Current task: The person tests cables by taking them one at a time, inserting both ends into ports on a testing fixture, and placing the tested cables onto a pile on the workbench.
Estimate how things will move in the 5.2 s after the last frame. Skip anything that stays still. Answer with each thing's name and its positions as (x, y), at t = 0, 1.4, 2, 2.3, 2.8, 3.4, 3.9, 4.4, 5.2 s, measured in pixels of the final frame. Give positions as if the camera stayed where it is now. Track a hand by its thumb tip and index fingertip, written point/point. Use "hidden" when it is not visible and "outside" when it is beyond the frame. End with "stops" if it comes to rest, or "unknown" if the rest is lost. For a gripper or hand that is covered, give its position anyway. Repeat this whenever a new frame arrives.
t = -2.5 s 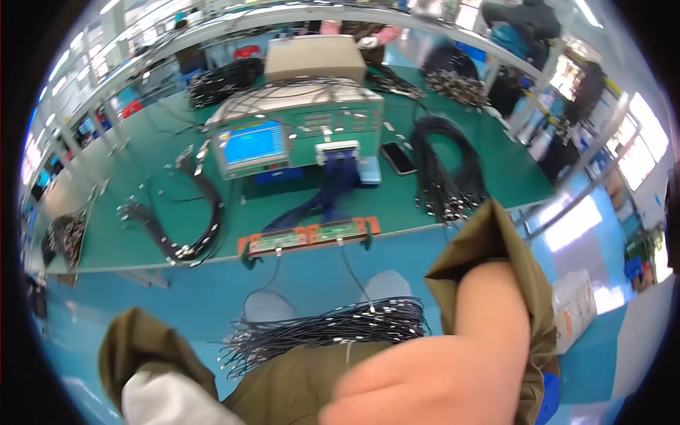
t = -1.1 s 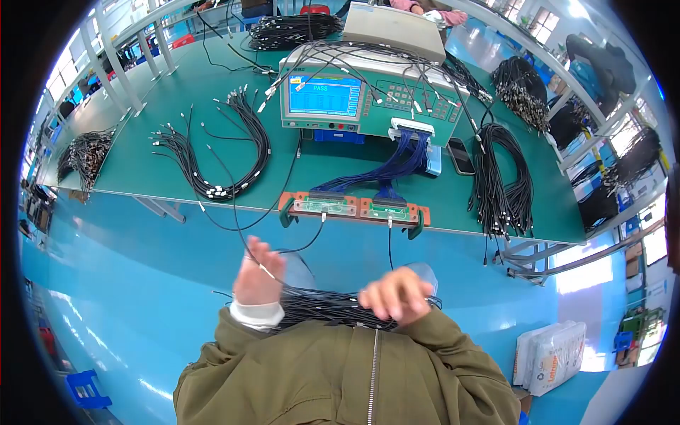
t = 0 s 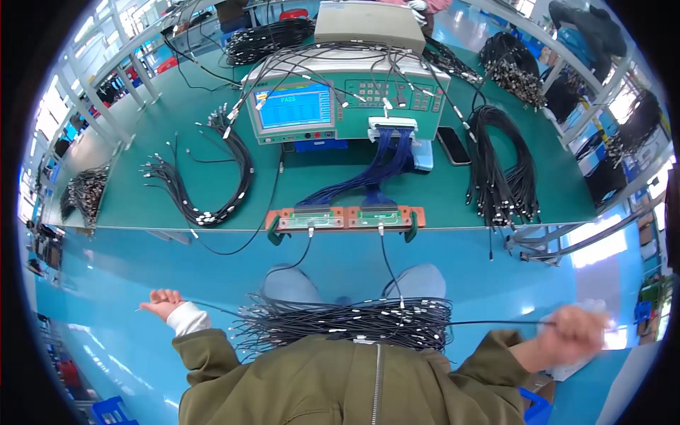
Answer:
black cable with white connectors: (402, 304) (402, 304) (364, 312) (361, 316) (359, 315) (353, 313) (350, 317) hidden hidden
black cable with white connectors: (356, 322) (340, 334) (347, 332) (354, 334) (359, 333) (351, 329) (341, 328) stops
black cable with white connectors: (234, 253) (234, 253) (234, 253) (234, 253) (234, 253) (234, 253) (234, 253) (234, 253) (274, 306)
left hand: (140, 306)/(153, 293) (159, 290)/(160, 284) (297, 235)/(305, 239) (301, 233)/(310, 241) (317, 244)/(325, 253) (309, 233)/(317, 242) (290, 246)/(297, 248) (201, 268)/(207, 273) (208, 273)/(216, 272)
right hand: (604, 331)/(592, 339) (560, 274)/(556, 269) (376, 227)/(369, 233) (376, 243)/(370, 249) (382, 236)/(376, 243) (382, 228)/(374, 234) (406, 244)/(402, 239) (490, 315)/(497, 305) (404, 284)/(393, 286)

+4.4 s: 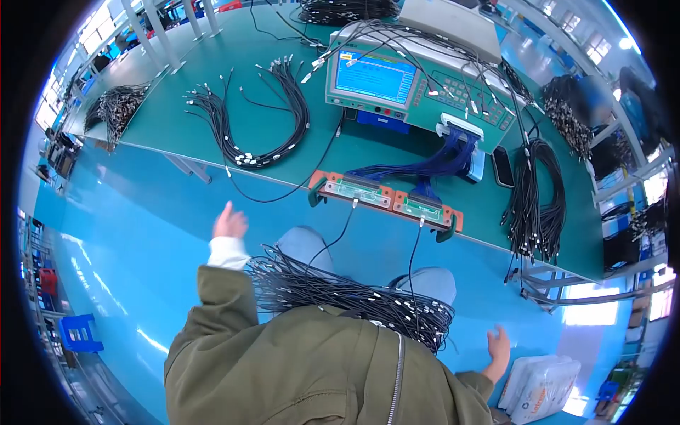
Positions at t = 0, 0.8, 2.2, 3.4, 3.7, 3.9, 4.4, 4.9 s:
black cable with white connectors: (356, 303) (356, 303) (369, 300) (374, 301) (374, 299) (373, 299) (378, 300) (372, 305)
black cable with white connectors: (266, 201) (293, 267) (361, 314) (369, 315) (371, 314) (371, 313) (377, 315) (367, 318)
left hand: (226, 208)/(229, 215) (237, 215)/(247, 216) (338, 203)/(343, 209) (355, 215)/(360, 222) (351, 210)/(355, 217) (351, 209)/(356, 216) (354, 202)/(358, 211) (273, 213)/(276, 208)
right hand: (488, 336)/(497, 328) (441, 280)/(432, 279) (433, 223)/(422, 227) (423, 227)/(414, 233) (423, 227)/(416, 234) (425, 227)/(416, 233) (426, 226)/(417, 233) (496, 350)/(499, 346)

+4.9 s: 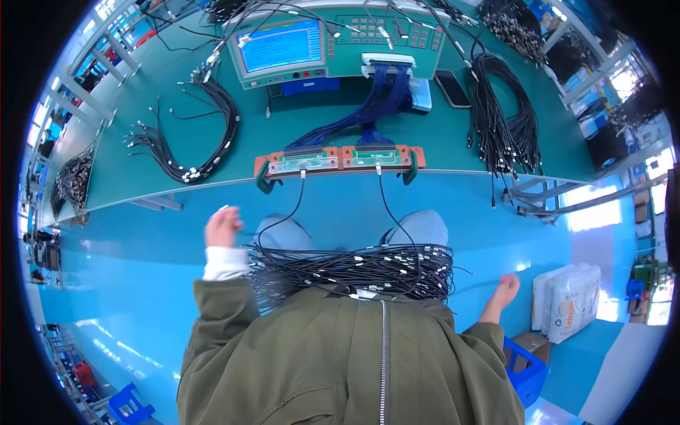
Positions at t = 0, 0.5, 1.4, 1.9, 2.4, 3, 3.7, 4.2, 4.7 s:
black cable with white connectors: hidden hidden hidden hidden hidden hidden (194, 209) (256, 268) (323, 237)
left hand: (231, 215)/(232, 209) (278, 328)/(281, 322) (277, 348)/(276, 343) (284, 309)/(280, 305) (225, 268)/(218, 247) (212, 176)/(237, 191) (203, 209)/(206, 229) (202, 218)/(206, 210) (163, 230)/(163, 229)
right hand: (507, 278)/(509, 274) (437, 334)/(437, 326) (433, 339)/(431, 333) (429, 345)/(426, 337) (494, 270)/(490, 264) (393, 187)/(398, 178) (335, 217)/(307, 225) (392, 206)/(380, 201) (547, 221)/(543, 220)

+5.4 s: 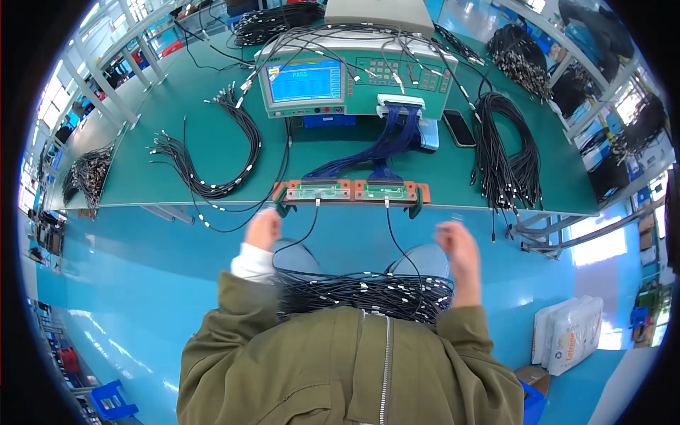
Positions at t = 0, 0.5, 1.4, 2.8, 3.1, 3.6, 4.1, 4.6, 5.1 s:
black cable with white connectors: (356, 303) (353, 304) (355, 300) (346, 290) stops
black cable with white connectors: (228, 231) (228, 231) (228, 231) (228, 231) (229, 204) (261, 263) (358, 228) (355, 312) (360, 303)
black cable with white connectors: (242, 210) (242, 210) (242, 210) (242, 210) (245, 190) (284, 263) (291, 264) stops
left hand: (272, 219)/(279, 225) (313, 197)/(321, 206) (316, 208)/(321, 217) (218, 218)/(230, 228) (219, 193)/(227, 193) (217, 223)/(226, 216) (196, 176)/(204, 172) (167, 264)/(172, 257) (269, 221)/(275, 226)
right hand: (451, 230)/(442, 226) (388, 208)/(376, 215) (389, 206)/(377, 214) (482, 293)/(485, 292) (388, 265)/(361, 262) (417, 287)/(411, 305) (548, 265)/(546, 256) (555, 307)/(555, 300) (467, 231)/(462, 228)

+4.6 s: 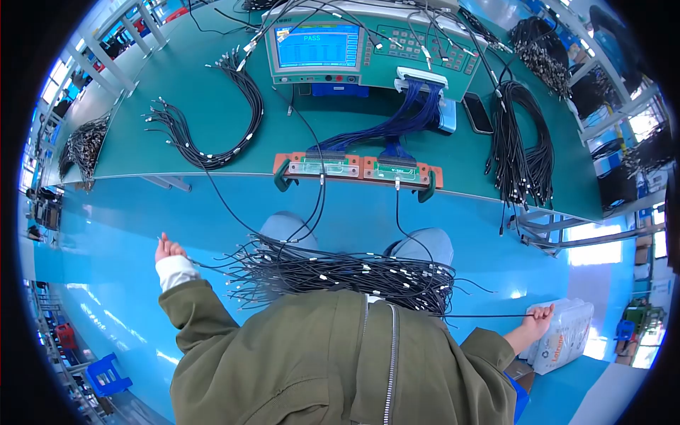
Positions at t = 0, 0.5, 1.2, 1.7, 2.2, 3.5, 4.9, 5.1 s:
black cable with white connectors: (356, 301) (363, 293) (356, 289) (357, 287) (358, 286) (357, 286) (343, 281) (343, 281)
black cable with white connectors: (285, 243) (285, 243) (285, 243) (285, 243) (285, 243) (285, 243) (282, 261) (301, 269)
left hand: (160, 239)/(164, 232) (268, 197)/(275, 202) (319, 175)/(328, 184) (317, 181)/(326, 187) (321, 179)/(328, 187) (321, 177)/(328, 186) (201, 259)/(199, 253) (198, 272)/(192, 270)
right hand: (553, 312)/(554, 304) (481, 225)/(475, 221) (398, 196)/(388, 197) (400, 192)/(390, 194) (398, 192)/(390, 195) (400, 190)/(391, 194) (294, 241)/(299, 248) (303, 260)/(301, 267)

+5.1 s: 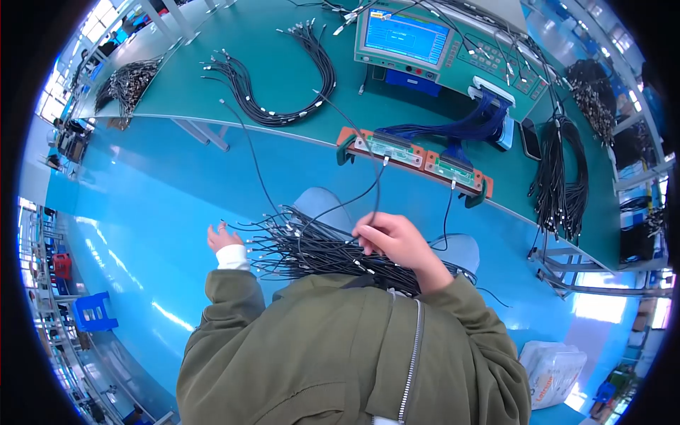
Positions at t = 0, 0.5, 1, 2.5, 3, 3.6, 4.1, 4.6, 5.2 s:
black cable with white connectors: (356, 262) (356, 262) (356, 262) (356, 262) (356, 262) (375, 258) (393, 263) stops
black cable with white connectors: (351, 242) (420, 266) (469, 325) (394, 282) (434, 277) (384, 288) (397, 284) (397, 280) (399, 275)
left hand: (228, 226)/(221, 223) (301, 237)/(311, 216) (371, 259)/(367, 283) (179, 189)/(190, 180) (239, 155)/(258, 144) (327, 171)/(340, 170) (385, 155)/(389, 168) (379, 166)/(386, 176) (383, 163)/(388, 174)
right hand: (363, 231)/(357, 238) (523, 263)/(523, 271) (586, 336)/(580, 339) (556, 326)/(560, 319) (533, 270)/(529, 262) (456, 182)/(446, 183) (454, 200)/(446, 204) (454, 190)/(447, 194) (456, 185)/(447, 188)

